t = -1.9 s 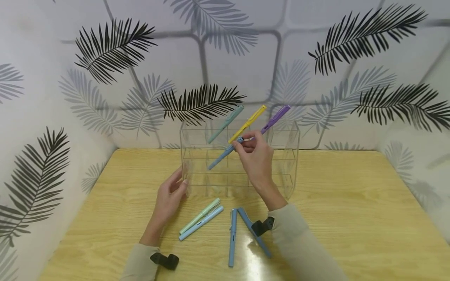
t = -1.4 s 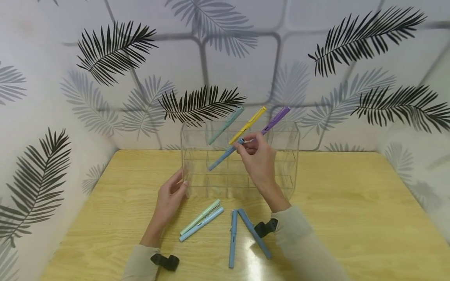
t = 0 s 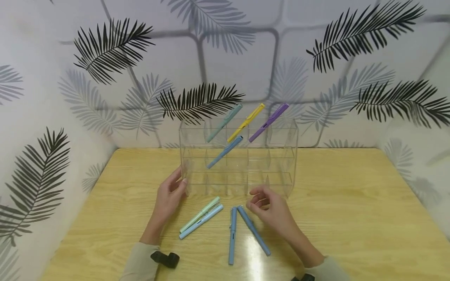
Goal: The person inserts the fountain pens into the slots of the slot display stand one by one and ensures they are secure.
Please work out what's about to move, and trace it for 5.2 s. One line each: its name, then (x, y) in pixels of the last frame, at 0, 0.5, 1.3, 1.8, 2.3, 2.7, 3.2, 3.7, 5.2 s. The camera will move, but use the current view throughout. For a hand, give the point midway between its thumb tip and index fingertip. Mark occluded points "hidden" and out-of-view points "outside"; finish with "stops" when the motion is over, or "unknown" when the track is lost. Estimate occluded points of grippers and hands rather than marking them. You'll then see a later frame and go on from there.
blue fountain pen: (254, 230) (254, 230) (259, 215) (263, 206) (265, 190) (260, 185) (256, 150) (255, 140) (246, 152)
right hand: (248, 194) (242, 207) (245, 197) (247, 188) (253, 173) (253, 164) (263, 131) (263, 128) (257, 139)

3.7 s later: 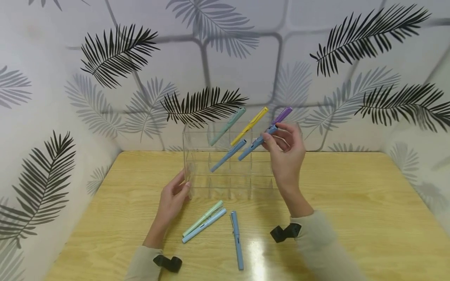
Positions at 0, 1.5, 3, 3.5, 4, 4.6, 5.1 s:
blue fountain pen: (257, 143) (249, 155) stops
blue fountain pen: (237, 240) (237, 240) (237, 240) (237, 240) (237, 240) (238, 240) (244, 232)
right hand: (266, 131) (260, 142) (263, 164) (249, 191) (236, 208) (233, 214) (233, 218)

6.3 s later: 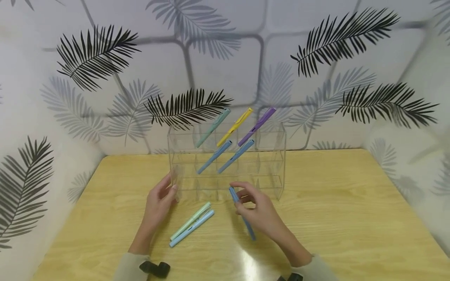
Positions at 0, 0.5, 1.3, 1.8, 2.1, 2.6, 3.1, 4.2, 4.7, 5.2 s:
blue fountain pen: (243, 213) (251, 200) (265, 165) (271, 141) (264, 143) (255, 151) (254, 153) (257, 155) stops
right hand: (233, 191) (249, 177) (271, 148) (281, 128) (273, 131) (264, 138) (261, 139) (267, 142) stops

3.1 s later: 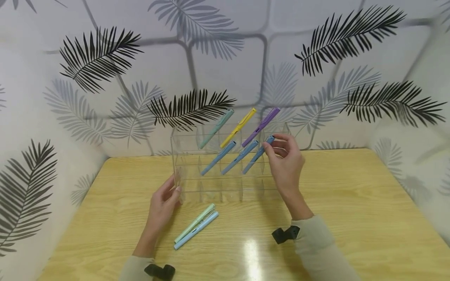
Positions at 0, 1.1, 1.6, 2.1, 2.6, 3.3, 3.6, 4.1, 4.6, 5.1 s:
right hand: (266, 140) (271, 143) (271, 143) (274, 141) (277, 141) (258, 163) (234, 180) (218, 200) (215, 210) (215, 219)

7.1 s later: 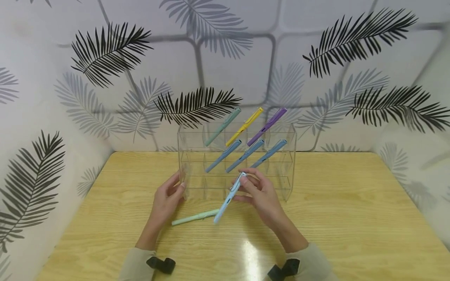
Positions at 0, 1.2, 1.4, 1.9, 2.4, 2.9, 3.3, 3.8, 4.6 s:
pale sky-blue fountain pen: (230, 198) (237, 184) (235, 176) (232, 169) (226, 175) (221, 181) stops
right hand: (240, 172) (245, 162) (246, 157) (244, 155) (237, 163) (233, 168) (234, 168) (237, 169) (242, 168)

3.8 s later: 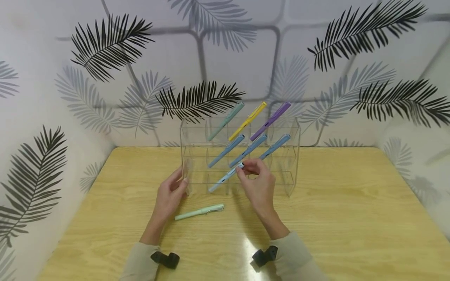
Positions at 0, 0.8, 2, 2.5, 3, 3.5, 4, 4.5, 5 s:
pale mint-green fountain pen: (200, 212) (200, 212) (200, 212) (200, 213) (202, 210) (206, 208) (220, 202) (241, 188) (256, 169)
right hand: (240, 165) (245, 163) (216, 199) (216, 202) (217, 200) (222, 193) (229, 181) (248, 166) (268, 154)

